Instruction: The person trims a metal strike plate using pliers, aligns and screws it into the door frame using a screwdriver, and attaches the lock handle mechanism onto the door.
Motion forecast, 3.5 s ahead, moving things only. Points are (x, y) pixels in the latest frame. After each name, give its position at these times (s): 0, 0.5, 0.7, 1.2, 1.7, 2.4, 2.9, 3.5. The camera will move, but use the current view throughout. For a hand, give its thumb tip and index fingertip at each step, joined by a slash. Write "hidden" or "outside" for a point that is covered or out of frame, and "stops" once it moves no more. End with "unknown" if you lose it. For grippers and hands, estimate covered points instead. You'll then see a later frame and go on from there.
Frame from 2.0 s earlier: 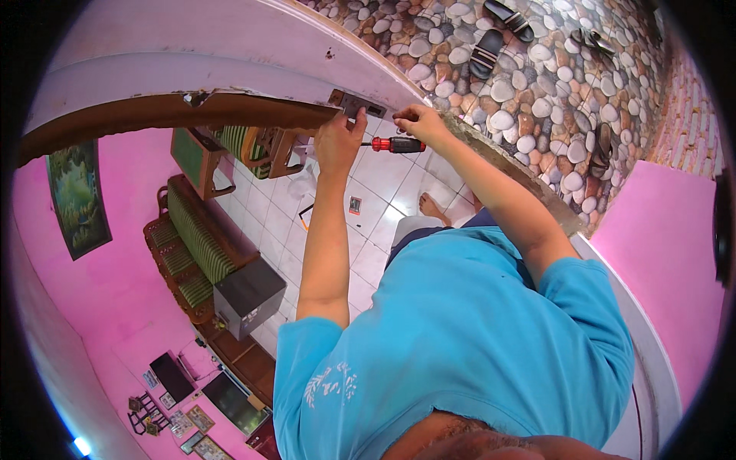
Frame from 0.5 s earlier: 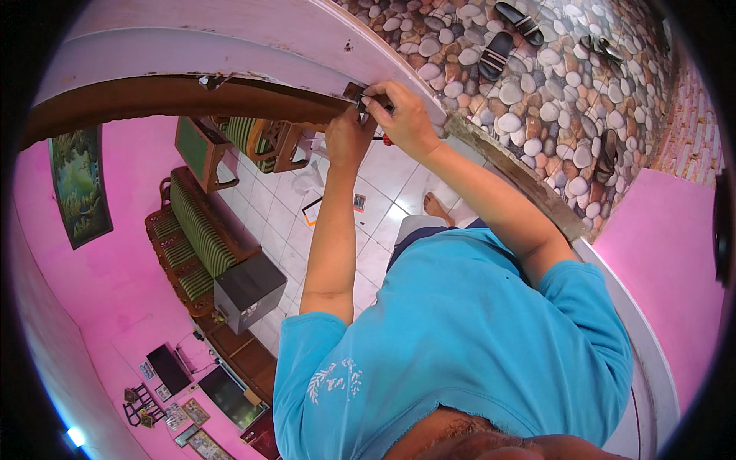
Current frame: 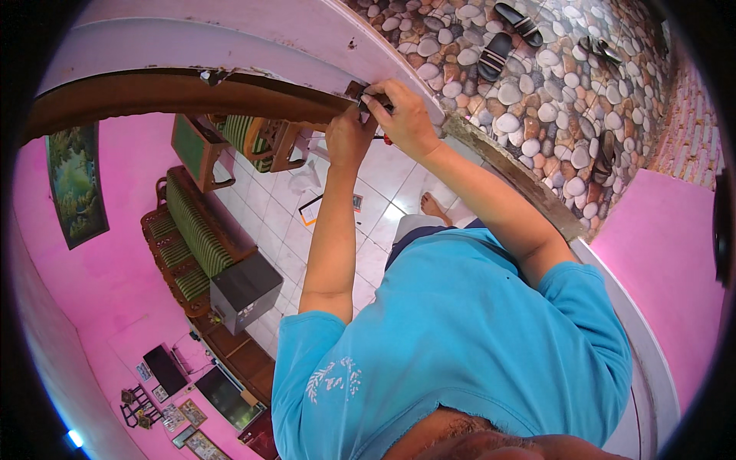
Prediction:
red and black screwdriver: (384, 140) (384, 139) (385, 139) (385, 138) (385, 142) (391, 158) (387, 151) (374, 142)
metal strike plate: (368, 102) (368, 103) (369, 103) (369, 103) (371, 107) (375, 119) (373, 112) (358, 103)
left hand: (374, 114)/(363, 117) (376, 114)/(363, 118) (377, 114)/(362, 120) (376, 113)/(362, 120) (377, 116)/(364, 120) (379, 127)/(371, 135) (377, 118)/(363, 133) (365, 107)/(350, 120)
right hand: (369, 102)/(374, 92) (370, 103)/(374, 94) (370, 103)/(375, 93) (370, 100)/(376, 93) (373, 108)/(376, 100) (399, 111)/(403, 104) (417, 127)/(420, 124) (401, 113)/(398, 111)

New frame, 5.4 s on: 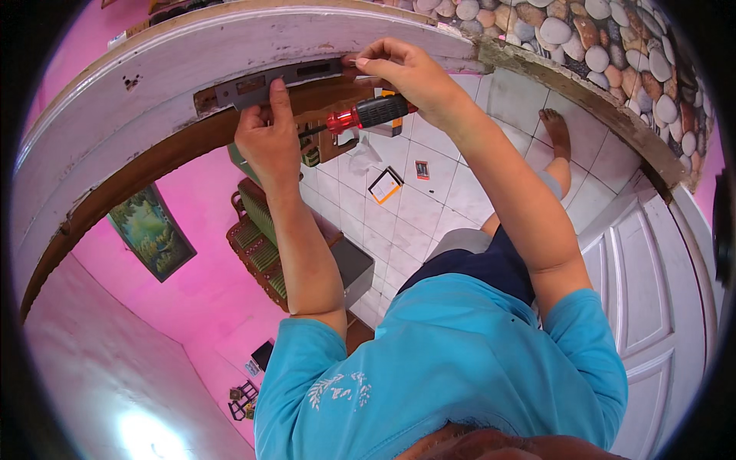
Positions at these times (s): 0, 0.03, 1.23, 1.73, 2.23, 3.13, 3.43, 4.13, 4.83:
red and black screwdriver: (330, 124) (330, 124) (348, 136) (425, 241) (405, 251) (387, 164) (348, 122) (328, 112) (362, 166)
metal strike plate: (279, 79) (279, 79) (317, 86) (421, 176) (392, 194) (333, 46) (322, 51) (308, 60) (336, 107)
left hand: (281, 81)/(286, 104) (280, 80)/(286, 104) (312, 102)/(310, 117) (403, 201)/(402, 203) (364, 217)/(378, 213) (323, 142)/(329, 143) (281, 92)/(285, 103) (269, 80)/(279, 100) (306, 130)/(313, 145)
right hand: (362, 64)/(360, 65) (364, 63)/(361, 64) (550, 182)/(552, 185) (525, 162)/(514, 163) (385, 221)/(398, 210) (323, 55)/(335, 46) (307, 61)/(322, 50) (349, 46)/(368, 33) (393, 67)/(407, 58)

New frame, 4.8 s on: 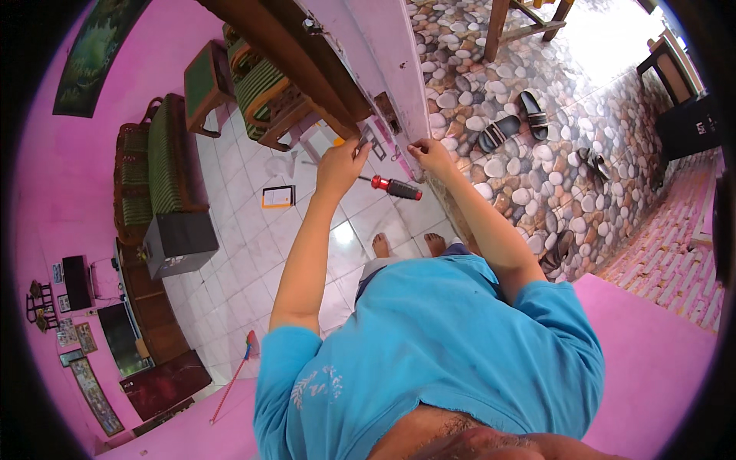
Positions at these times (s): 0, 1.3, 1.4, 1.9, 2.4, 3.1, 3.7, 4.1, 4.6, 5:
red and black screwdriver: (375, 182) (384, 202) (368, 205) (321, 218) (292, 201) (307, 170) (316, 130) (350, 158) (360, 168) (315, 177)
metal strike plate: (373, 143) (352, 224) (367, 221) (365, 199) (340, 196) (344, 187) (328, 148) stops
left hand: (373, 146)/(359, 151) (328, 237)/(334, 241) (340, 235)/(345, 238) (328, 226)/(329, 222) (293, 219)/(294, 221) (286, 205)/(293, 207) (278, 199)/(282, 198) (286, 164)/(292, 164) (297, 141)/(299, 147) (293, 177)/(308, 192)
right hand: (408, 150)/(413, 150) (388, 222)/(395, 222) (370, 222)/(375, 223) (320, 234)/(328, 231) (287, 217)/(294, 214) (301, 183)/(306, 183) (313, 144)/(319, 142) (346, 166)/(353, 166) (350, 177)/(359, 181) (285, 199)/(300, 187)

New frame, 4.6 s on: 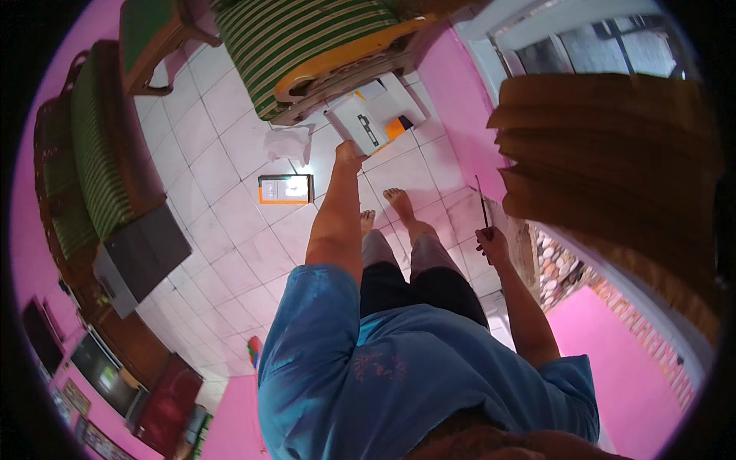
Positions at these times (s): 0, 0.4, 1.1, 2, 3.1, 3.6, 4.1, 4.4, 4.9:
red and black screwdriver: (485, 221) (428, 225) (325, 233) (347, 300) (306, 288) (352, 281) (336, 279) (311, 293) (335, 307)
white panelled door: outside outside outside (474, 459) outside (537, 459) (551, 421) (564, 405) (568, 423)
metal lever door handle: (419, 453) (419, 453) (419, 453) (418, 452) (435, 433) (469, 408) (527, 359) (554, 330) (549, 338)
left hand: (364, 139)/(357, 142) (422, 244)/(431, 255) (339, 243)/(329, 242) (349, 306)/(336, 302) (310, 293)/(303, 295) (355, 286)/(345, 287) (343, 281)/(336, 286) (317, 294)/(315, 300) (343, 307)/(341, 312)
right hand: (476, 232)/(481, 234) (411, 278)/(430, 257) (381, 391)/(377, 386) (415, 457)/(421, 450) (430, 421)/(448, 418) (462, 395)/(478, 394) (519, 353)/(526, 356) (548, 330)/(555, 331) (536, 342)/(549, 337)

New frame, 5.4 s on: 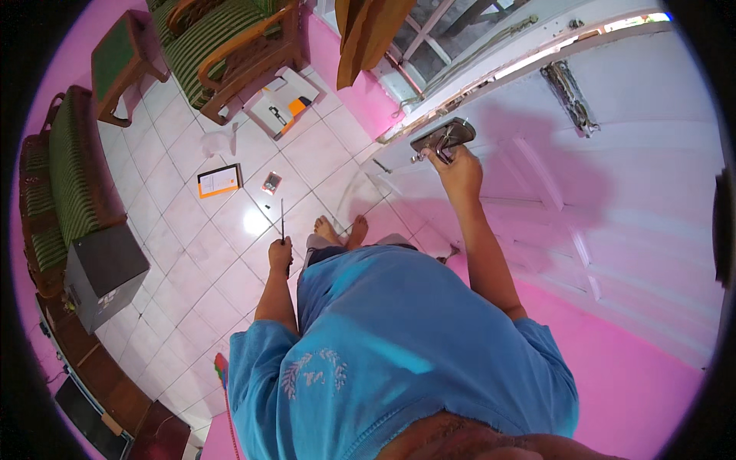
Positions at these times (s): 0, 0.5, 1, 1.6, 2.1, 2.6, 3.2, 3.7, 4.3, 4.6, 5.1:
red and black screwdriver: (283, 238) (274, 224) (278, 241) (304, 216) (292, 263) (296, 252) (295, 252) (287, 263) (264, 253) (273, 213) (254, 251)
white panelled door: (558, 201) (572, 182) (573, 170) (579, 181) (574, 177) stops
metal lever door handle: (444, 138) (477, 106) (487, 98) stops
small bunch of keys: (416, 158) (416, 158) (416, 158) (416, 158) (416, 158) (460, 111) stops
left hand: (288, 235)/(290, 247) (280, 222)/(283, 234) (285, 236)/(289, 246) (309, 214)/(310, 225) (296, 258)/(301, 267) (300, 248)/(305, 257) (301, 247)/(305, 257) (293, 258)/(298, 267) (269, 248)/(274, 258) (276, 209)/(279, 220) (259, 246)/(262, 257)
right hand: (427, 153)/(448, 153) (463, 107)/(481, 116) (471, 99)/(488, 109) (475, 104)/(487, 108) (475, 121)/(469, 116) (459, 104)/(455, 104) (458, 102)/(457, 106) (458, 100)/(453, 101) (467, 101)/(463, 102) (461, 104)/(457, 106) (469, 106)/(461, 111)

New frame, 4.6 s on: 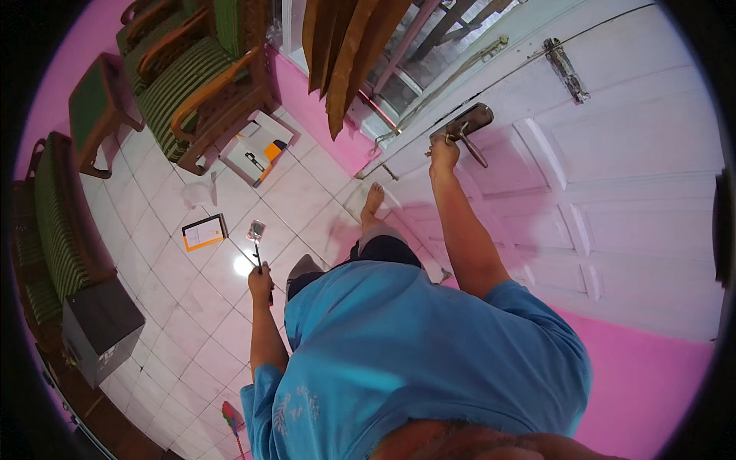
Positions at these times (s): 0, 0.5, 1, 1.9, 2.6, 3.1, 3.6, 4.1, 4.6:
red and black screwdriver: (260, 266) (246, 305) (248, 252) (231, 224) (265, 208) (265, 187) (564, 91) (556, 145) (555, 132)
metal lever door handle: (466, 130) (466, 130) (466, 130) (466, 130) (461, 131) (461, 127) (460, 128) (456, 145) (456, 145)
left hand: (262, 262)/(267, 272) (250, 299)/(255, 310) (254, 251)/(257, 264) (239, 222)/(238, 237) (273, 207)/(268, 223) (276, 185)/(270, 201) (599, 81)/(577, 84) (543, 144)/(535, 131) (550, 138)/(542, 125)
right hand: (436, 134)/(433, 136) (444, 135)/(437, 142) (447, 143)/(441, 139) (438, 136)/(440, 144) (451, 129)/(459, 148) (449, 128)/(460, 146) (454, 131)/(467, 140) (433, 183)/(437, 182) (435, 142)/(441, 143)

